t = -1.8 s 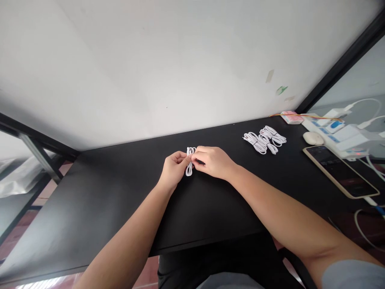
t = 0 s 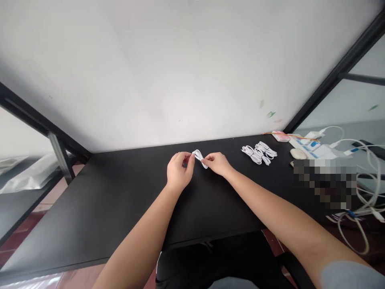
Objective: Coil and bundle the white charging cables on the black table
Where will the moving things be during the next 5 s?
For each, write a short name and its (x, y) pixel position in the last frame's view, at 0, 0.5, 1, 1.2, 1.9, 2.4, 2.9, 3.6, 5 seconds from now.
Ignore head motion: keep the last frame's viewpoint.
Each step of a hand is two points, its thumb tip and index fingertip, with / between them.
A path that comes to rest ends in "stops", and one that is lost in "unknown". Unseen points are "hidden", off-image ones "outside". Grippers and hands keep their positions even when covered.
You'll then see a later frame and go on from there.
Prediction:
white coiled charging cable: (200, 159) (180, 166) (157, 174) stops
white coiled charging cable: (251, 155) (251, 155) (251, 155) (251, 155) (252, 153) (248, 152) (199, 157) (200, 163) (199, 161)
left hand: (193, 156)/(193, 158) (192, 158)/(192, 161) (188, 157)/(188, 160) (191, 159)/(191, 162) (193, 160)/(190, 167) (194, 160)/(191, 167) (196, 159)/(192, 151) (201, 165)/(202, 163) (192, 162)/(194, 165)

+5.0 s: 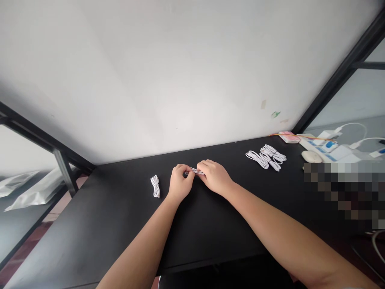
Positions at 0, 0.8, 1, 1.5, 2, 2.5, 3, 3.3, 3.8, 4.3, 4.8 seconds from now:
white coiled charging cable: (196, 171) (200, 172) (199, 172) (198, 170) (196, 168) (197, 168) (197, 169) (196, 170) (196, 168) (197, 172) (198, 179)
right hand: (200, 172)/(200, 175) (201, 172)/(203, 173) (200, 172)/(203, 173) (200, 171)/(202, 172) (201, 170)/(201, 172) (202, 169)/(201, 172) (201, 170)/(201, 173) (200, 171)/(200, 175) (202, 170)/(201, 173) (201, 173)/(200, 176) (202, 181)/(204, 182)

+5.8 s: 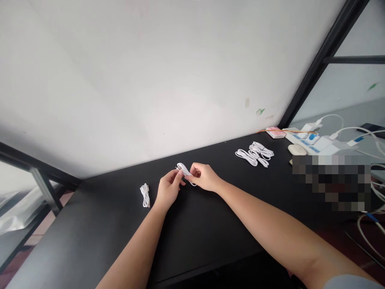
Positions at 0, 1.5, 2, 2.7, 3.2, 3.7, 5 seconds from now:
right hand: (185, 178)/(192, 177) (189, 166)/(190, 171) (192, 165)/(191, 169) (188, 171)/(187, 171) (189, 171)/(188, 171) (191, 174)/(191, 166) (194, 173)/(193, 175)

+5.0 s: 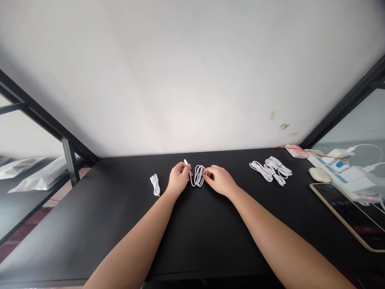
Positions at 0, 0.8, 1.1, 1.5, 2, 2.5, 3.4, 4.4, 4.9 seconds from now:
left hand: (190, 164)/(189, 171) (192, 164)/(190, 170) (194, 165)/(195, 166) (188, 161)/(192, 165) (191, 162)/(194, 167) (194, 164)/(195, 167) (194, 164)/(195, 166) (204, 183)/(191, 183) (200, 186)/(189, 184)
right hand: (205, 175)/(203, 176) (211, 164)/(212, 160) (211, 162)/(210, 159) (215, 158)/(212, 159) (210, 162)/(204, 166) (210, 162)/(203, 168) (208, 164)/(202, 172) (201, 177)/(207, 184) (201, 178)/(209, 184)

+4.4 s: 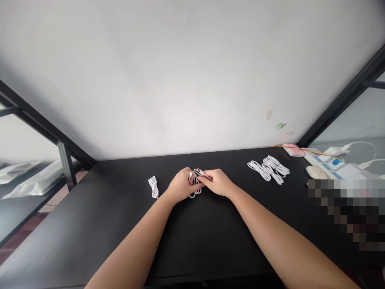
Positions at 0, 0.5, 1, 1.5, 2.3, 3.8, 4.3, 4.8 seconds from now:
left hand: (203, 184)/(189, 184) (198, 187)/(187, 185) (190, 182)/(190, 180) (191, 177)/(190, 178) (191, 175)/(186, 177) (186, 174)/(189, 172) (187, 170)/(190, 162) (186, 170)/(190, 162)
right hand: (199, 178)/(206, 185) (199, 179)/(207, 185) (199, 185)/(199, 174) (200, 173)/(200, 176) (210, 169)/(209, 171) (210, 163)/(209, 170) (220, 153)/(210, 160) (220, 153)/(210, 161)

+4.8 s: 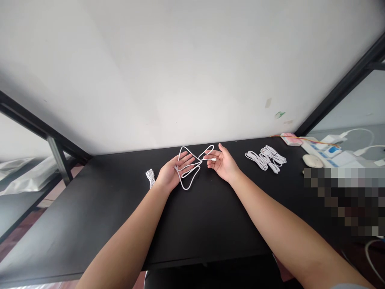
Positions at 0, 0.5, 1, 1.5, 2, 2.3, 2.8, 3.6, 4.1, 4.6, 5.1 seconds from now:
white coiled charging cable: (192, 165) (193, 165) (191, 166) (195, 166) (198, 167) (198, 167) (200, 168) (203, 172) (199, 168) (196, 161) (189, 159)
left hand: (183, 162)/(187, 154) (185, 162)/(188, 154) (177, 155)/(181, 154) (181, 156)/(180, 160) (196, 168)/(184, 157) (194, 166)/(181, 175) (193, 173)/(189, 178) (195, 176)/(190, 179) (189, 167)/(187, 169) (184, 159)/(186, 157) (175, 158)/(177, 162)
right hand: (218, 144)/(208, 152) (210, 156)/(210, 147) (211, 150)/(209, 147) (222, 145)/(217, 144) (212, 154)/(207, 153) (213, 155)/(207, 155) (211, 156)/(205, 156) (211, 156)/(206, 155) (212, 157)/(205, 156) (220, 146)/(218, 140) (215, 146)/(212, 152)

